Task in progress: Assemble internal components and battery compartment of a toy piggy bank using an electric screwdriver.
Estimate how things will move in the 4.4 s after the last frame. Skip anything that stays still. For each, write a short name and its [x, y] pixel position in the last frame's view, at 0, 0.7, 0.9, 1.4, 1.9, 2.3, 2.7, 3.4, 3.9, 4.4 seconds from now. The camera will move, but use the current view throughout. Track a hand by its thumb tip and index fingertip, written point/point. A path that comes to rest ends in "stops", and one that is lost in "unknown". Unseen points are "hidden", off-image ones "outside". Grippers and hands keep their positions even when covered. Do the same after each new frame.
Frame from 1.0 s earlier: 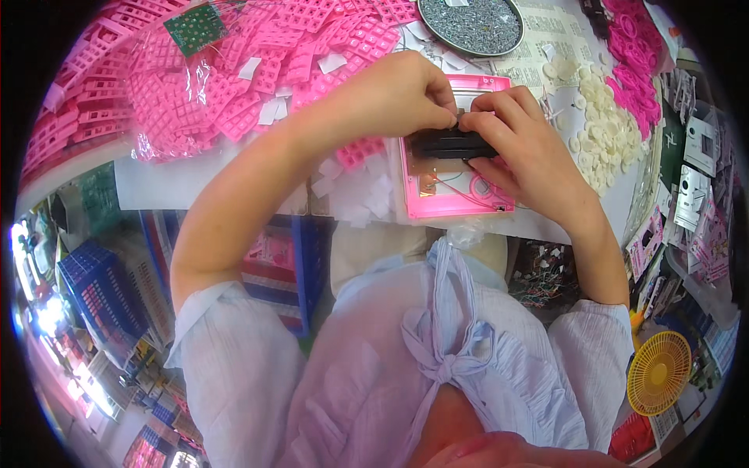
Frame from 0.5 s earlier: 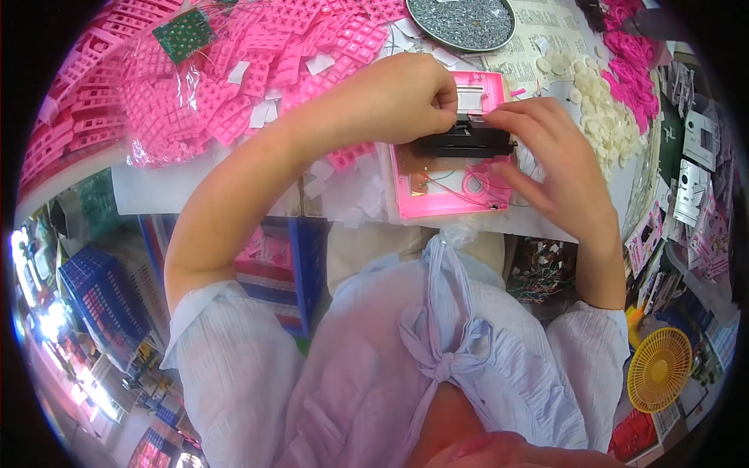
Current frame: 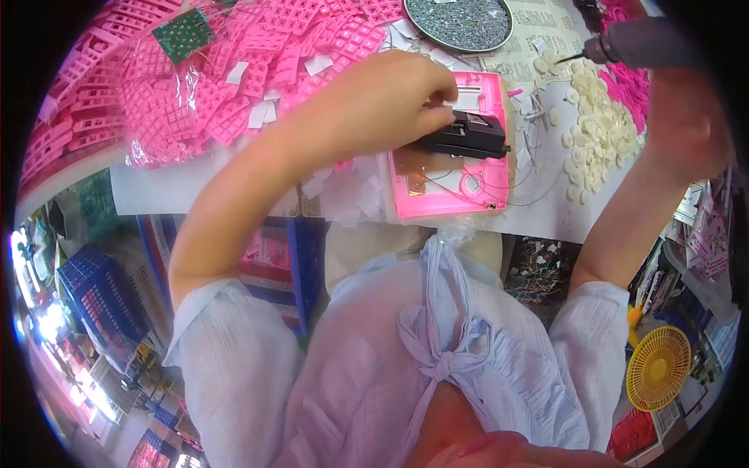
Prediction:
black battery compartment: [461, 136] [453, 137] [452, 137] [447, 139] [451, 142] [449, 108] [445, 89] [442, 89] [484, 86] [484, 86]
grey electric screwdriver: [641, 44] [642, 184] [636, 191] [629, 202] [626, 150] [643, 16] [643, 16] [643, 16] [613, 22] [681, 146]
left hand: [445, 115]/[442, 92] [435, 162]/[441, 123] [437, 161]/[444, 117] [439, 167]/[446, 122] [435, 168]/[437, 132] [433, 155]/[405, 95] [435, 151]/[419, 86] [435, 22]/[427, 16] [456, 2]/outside [483, 111]/[478, 91]

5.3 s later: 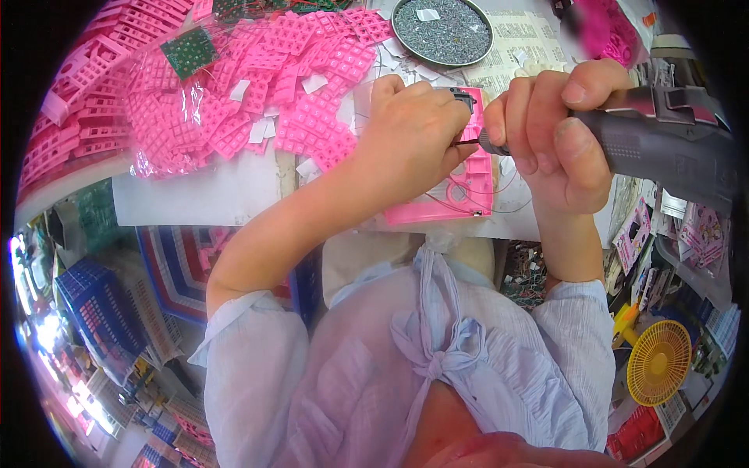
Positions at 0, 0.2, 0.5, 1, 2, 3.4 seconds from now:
black battery compartment: [461, 98] [461, 98] [461, 98] [461, 98] [193, 262] hidden
grey electric screwdriver: [632, 140] [634, 141] [627, 133] [597, 65] hidden [593, 0]
pink piggy bank housing with wiring: [451, 173] [451, 173] [451, 173] [451, 173] [221, 286] hidden
left hand: [466, 150]/[453, 133] [467, 151]/[456, 135] [462, 145]/[452, 128] [440, 118]/[443, 106] [190, 276]/[189, 235] [76, 85]/[70, 100]
right hand: [572, 143]/[574, 91] [567, 146]/[570, 93] [555, 129]/[562, 83] [510, 46]/[515, 34] [614, 51]/[622, 54] [485, 149]/[483, 134]

